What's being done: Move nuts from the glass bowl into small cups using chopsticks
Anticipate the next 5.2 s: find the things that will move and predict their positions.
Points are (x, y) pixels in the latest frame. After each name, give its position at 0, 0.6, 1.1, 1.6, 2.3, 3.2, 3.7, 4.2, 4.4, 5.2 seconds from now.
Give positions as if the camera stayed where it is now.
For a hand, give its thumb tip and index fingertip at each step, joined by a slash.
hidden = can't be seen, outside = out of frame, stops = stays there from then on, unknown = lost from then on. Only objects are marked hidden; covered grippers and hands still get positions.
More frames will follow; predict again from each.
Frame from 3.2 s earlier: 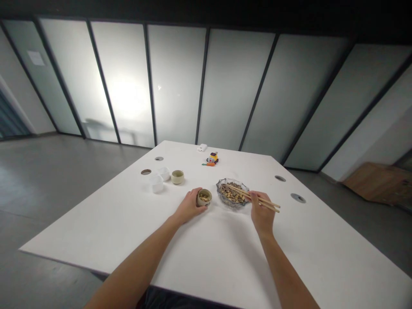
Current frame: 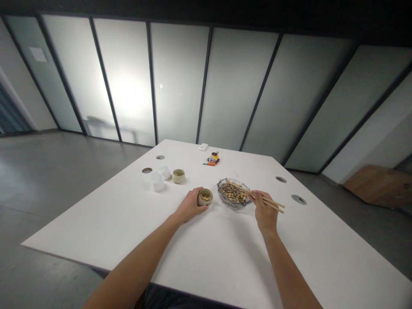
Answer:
pair of wooden chopsticks: (255, 197) (252, 199) (253, 199) (244, 199) (252, 199) (255, 198) (253, 200) (257, 200) stops
right hand: (256, 191)/(251, 193) (251, 193)/(248, 197) (251, 193)/(249, 196) (247, 192)/(243, 196) (248, 194)/(246, 197) (255, 190)/(250, 195) (248, 195)/(245, 199) stops

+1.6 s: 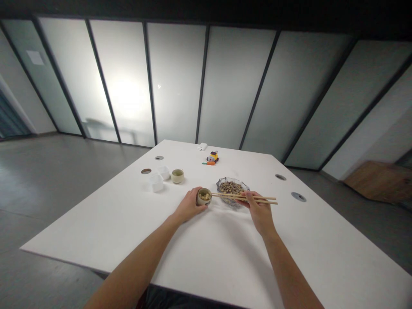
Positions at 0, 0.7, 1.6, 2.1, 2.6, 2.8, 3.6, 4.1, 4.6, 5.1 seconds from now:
pair of wooden chopsticks: (244, 198) (252, 197) (254, 196) (253, 199) (257, 198) (256, 199) (256, 198) (241, 199) (257, 199) (249, 197)
right hand: (247, 191)/(242, 195) (247, 192)/(246, 195) (254, 189)/(250, 193) (247, 194)/(245, 198) (250, 193)/(247, 198) (249, 194)/(247, 198) (250, 192)/(247, 196) (242, 194)/(236, 197) (258, 190)/(252, 196) (247, 193)/(243, 196)

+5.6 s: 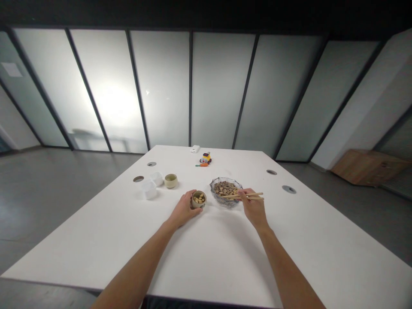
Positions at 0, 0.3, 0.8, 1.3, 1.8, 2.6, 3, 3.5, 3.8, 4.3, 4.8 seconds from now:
pair of wooden chopsticks: (243, 197) (246, 193) (240, 194) (242, 195) (243, 196) (243, 193) (247, 193) (251, 196) (255, 194) (234, 199) (255, 194)
right hand: (239, 190)/(235, 194) (243, 189)/(239, 190) (239, 190)/(236, 193) (241, 189)/(237, 193) (237, 191)/(235, 195) (241, 189)/(239, 191) (243, 189)/(240, 192) (246, 189)/(244, 196) (249, 186)/(248, 191) (231, 194)/(228, 198) (251, 188)/(249, 194)

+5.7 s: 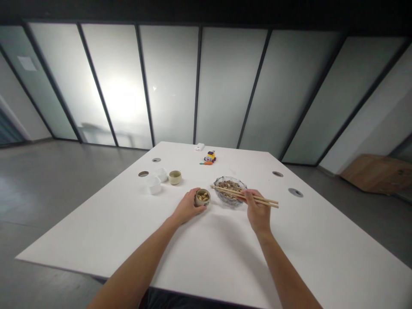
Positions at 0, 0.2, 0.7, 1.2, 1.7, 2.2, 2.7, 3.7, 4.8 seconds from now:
pair of wooden chopsticks: (245, 197) (235, 199) (259, 196) (262, 197) (247, 197) (260, 196) (265, 196) (268, 196) (263, 196)
right hand: (245, 190)/(241, 194) (234, 194)/(231, 197) (252, 190)/(249, 194) (255, 189)/(252, 193) (246, 191)/(241, 194) (255, 192)/(252, 194) (257, 189)/(254, 194) (264, 190)/(261, 194) (256, 191)/(253, 194)

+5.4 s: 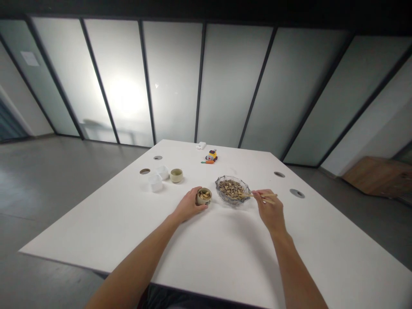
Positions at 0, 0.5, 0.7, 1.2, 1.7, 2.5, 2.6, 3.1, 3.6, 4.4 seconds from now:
pair of wooden chopsticks: (259, 197) (260, 197) (266, 196) (248, 196) (261, 197) (268, 194) (261, 194) (262, 194) (250, 186) (256, 190)
right hand: (254, 193)/(251, 197) (252, 194)/(251, 196) (257, 189)/(257, 192) (245, 191)/(243, 193) (252, 191)/(248, 194) (262, 187)/(259, 190) (261, 187)/(257, 190) (262, 188)/(256, 191) (243, 180)/(246, 189) (258, 182)/(251, 186)

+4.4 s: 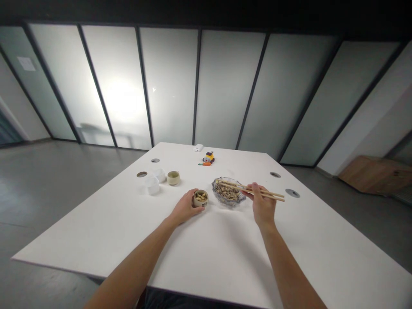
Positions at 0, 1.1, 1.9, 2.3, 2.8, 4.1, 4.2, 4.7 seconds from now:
pair of wooden chopsticks: (252, 191) (253, 194) (264, 193) (236, 197) (263, 193) (256, 194) stops
right hand: (253, 183)/(247, 187) (248, 189)/(246, 196) (258, 185)/(254, 190) (237, 190)/(234, 195) (260, 185)/(254, 189) (253, 189)/(250, 195) stops

